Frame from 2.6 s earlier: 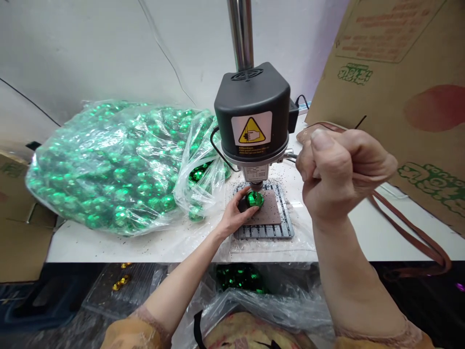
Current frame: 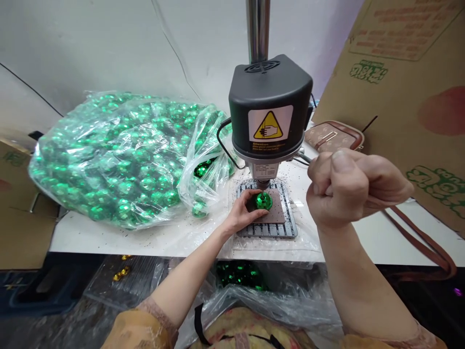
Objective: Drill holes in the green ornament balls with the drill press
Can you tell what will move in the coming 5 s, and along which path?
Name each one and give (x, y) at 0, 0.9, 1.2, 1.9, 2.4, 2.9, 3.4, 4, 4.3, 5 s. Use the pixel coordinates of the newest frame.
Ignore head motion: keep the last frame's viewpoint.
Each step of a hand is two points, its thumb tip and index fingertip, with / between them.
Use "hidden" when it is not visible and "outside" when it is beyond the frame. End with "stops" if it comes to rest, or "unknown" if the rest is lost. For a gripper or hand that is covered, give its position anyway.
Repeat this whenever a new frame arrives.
shiny green ornament ball: (264, 202) (263, 201) (263, 201) (256, 279) hidden hidden hidden hidden hidden hidden
shiny green ornament ball: hidden hidden hidden hidden hidden hidden (218, 176) (234, 182) (249, 190) (258, 197)
metal drill press feed lever: (308, 161) (308, 165) (309, 167) (309, 152) (308, 154) (308, 153) stops
left hand: (269, 212)/(260, 192) (269, 211)/(260, 193) (269, 212)/(260, 193) (263, 295)/(263, 285) (204, 173)/(209, 167) unknown
right hand: (331, 154)/(347, 192) (317, 181)/(337, 207) (313, 179)/(334, 210) (335, 108)/(340, 154) (335, 114)/(340, 160) (337, 115)/(336, 163) (337, 113)/(339, 163) (337, 113)/(338, 163) (337, 115)/(343, 165) (338, 116)/(351, 164)

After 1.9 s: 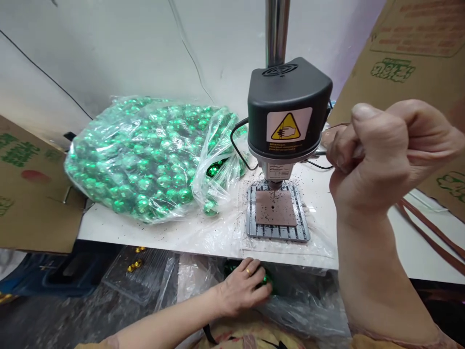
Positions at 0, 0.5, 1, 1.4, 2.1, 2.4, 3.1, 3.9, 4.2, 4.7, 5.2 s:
shiny green ornament ball: hidden hidden hidden (228, 176) (245, 182) (260, 190) (269, 198) (274, 203) stops
metal drill press feed lever: (325, 152) (325, 154) (325, 153) (325, 154) (326, 153) (328, 153) (329, 152) (329, 156) (326, 161) (327, 164) (326, 167)
left hand: (272, 297)/(272, 286) (215, 172)/(220, 167) unknown
right hand: (355, 109)/(359, 155) (354, 115)/(359, 161) (356, 116)/(355, 164) (357, 114)/(358, 164) (358, 114)/(357, 164) (357, 116)/(362, 166) (358, 117)/(371, 165) (358, 129)/(366, 178) (352, 154)/(363, 194) (340, 175)/(357, 207) (330, 186)/(351, 212)

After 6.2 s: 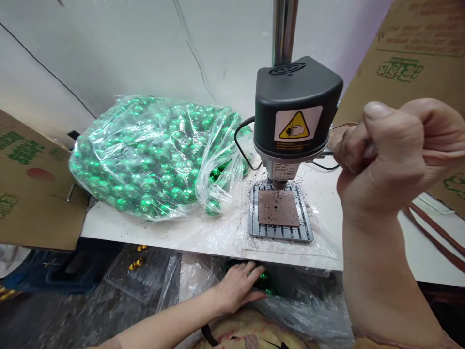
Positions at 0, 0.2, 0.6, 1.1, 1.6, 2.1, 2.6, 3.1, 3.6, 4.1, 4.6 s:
clear plastic bag of green balls: (155, 156) (155, 156) (155, 156) (156, 151) (157, 150) (147, 151) (147, 151) (150, 155) (154, 156) (156, 156) (160, 156)
left hand: (266, 295)/(266, 271) (236, 231)/(241, 226) (179, 195)/(160, 198) (149, 184)/(145, 193) (160, 181)/(156, 187) (242, 193)/(244, 178) (223, 187)/(228, 178) (228, 199)/(229, 189) (229, 191)/(229, 189) (225, 207)/(223, 206) (221, 192)/(224, 186)
right hand: (369, 108)/(371, 155) (367, 110)/(371, 158) (366, 114)/(367, 158) (364, 113)/(370, 160) (365, 115)/(376, 158) (364, 115)/(373, 160) (364, 117)/(368, 163) (364, 119)/(372, 163) (366, 117)/(371, 163) (367, 117)/(362, 163) (368, 117)/(366, 164)

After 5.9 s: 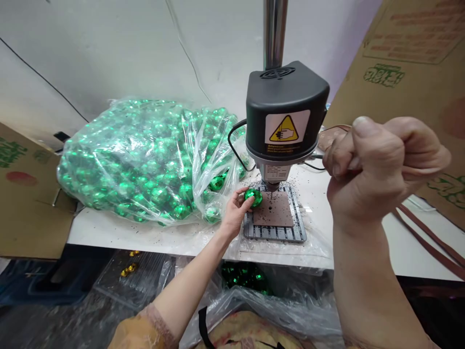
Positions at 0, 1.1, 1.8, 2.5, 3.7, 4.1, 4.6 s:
shiny green ornament ball: (253, 198) (268, 201) (271, 202) (272, 203) (272, 204) (267, 225) hidden
left hand: (253, 195)/(248, 189) (271, 206)/(263, 193) (277, 211)/(268, 195) (277, 212)/(269, 196) (277, 212)/(269, 196) (278, 239)/(267, 219) (241, 230)/(249, 223)
right hand: (356, 123)/(355, 168) (365, 93)/(363, 148) (353, 106)/(364, 156) (347, 163)/(364, 197) (338, 172)/(355, 205) (346, 89)/(368, 133) (351, 89)/(366, 137)

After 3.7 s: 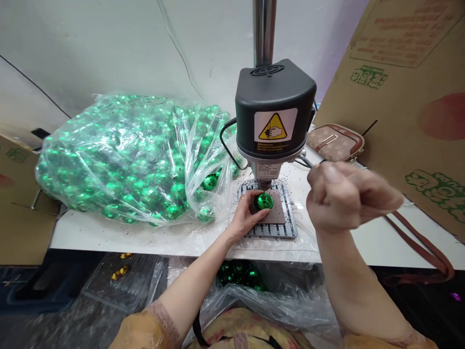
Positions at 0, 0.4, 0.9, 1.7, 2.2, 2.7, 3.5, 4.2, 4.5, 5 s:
shiny green ornament ball: (264, 202) (260, 223) hidden hidden hidden hidden hidden hidden hidden hidden
shiny green ornament ball: hidden hidden hidden (241, 193) (258, 197) (264, 201) (265, 202) (264, 201) (265, 201) (260, 274)
metal drill press feed lever: (310, 164) (310, 150) (310, 151) (311, 151) (312, 150) (313, 150) (310, 162) (309, 165) (310, 165) (310, 153)
left hand: (269, 209)/(261, 194) (271, 236)/(260, 217) (234, 229)/(242, 221) (237, 186)/(238, 184) (260, 199)/(253, 189) (270, 209)/(261, 193) (271, 210)/(262, 194) (271, 210)/(261, 194) (271, 210)/(261, 194) (267, 287)/(260, 264)
right hand: (324, 169)/(341, 202) (332, 88)/(352, 131) (336, 89)/(350, 136) (338, 88)/(346, 135) (339, 87)/(351, 137) (337, 89)/(348, 138) (331, 159)/(347, 194) (320, 180)/(337, 205) (320, 172)/(336, 203) (336, 100)/(346, 147)

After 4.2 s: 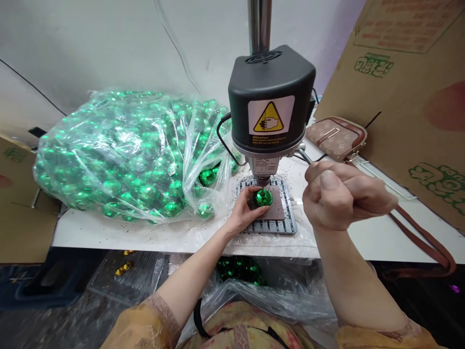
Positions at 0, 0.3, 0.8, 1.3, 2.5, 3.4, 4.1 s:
shiny green ornament ball: (263, 198) (264, 197) (259, 270) hidden hidden hidden hidden
shiny green ornament ball: hidden hidden hidden hidden (254, 193) (263, 198) (263, 198)
metal drill press feed lever: (308, 160) (309, 159) (309, 147) (308, 148) (314, 145) (313, 152) (309, 158)
left hand: (270, 207)/(260, 190) (270, 207)/(260, 191) (266, 283)/(259, 260) (231, 221)/(238, 217) (258, 195)/(253, 183) (269, 205)/(261, 189) (269, 205)/(260, 190)
right hand: (319, 176)/(337, 201) (319, 167)/(336, 199) (337, 87)/(348, 140) (339, 91)/(343, 140) (337, 90)/(349, 147) (338, 137)/(341, 182) (321, 170)/(339, 198)

